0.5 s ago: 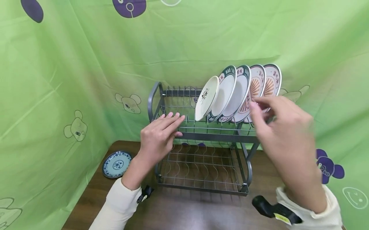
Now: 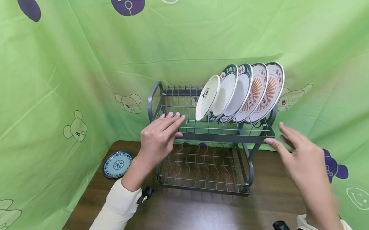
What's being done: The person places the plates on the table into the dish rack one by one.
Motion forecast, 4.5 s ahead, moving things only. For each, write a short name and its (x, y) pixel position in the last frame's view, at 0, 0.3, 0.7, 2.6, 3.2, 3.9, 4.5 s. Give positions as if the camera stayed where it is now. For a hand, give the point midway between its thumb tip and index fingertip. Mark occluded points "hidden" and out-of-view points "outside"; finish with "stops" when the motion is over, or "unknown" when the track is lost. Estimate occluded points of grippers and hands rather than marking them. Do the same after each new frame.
small blue floral plate: (118, 165) (118, 165) (118, 165) hidden (112, 156) (116, 149) (111, 142)
right hand: (282, 129) (276, 133) stops

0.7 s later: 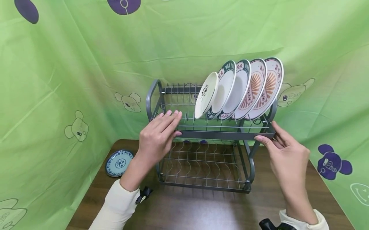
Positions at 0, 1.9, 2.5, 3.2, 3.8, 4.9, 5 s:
small blue floral plate: (120, 164) hidden (114, 155) (117, 148) (112, 141) (121, 139) (123, 139)

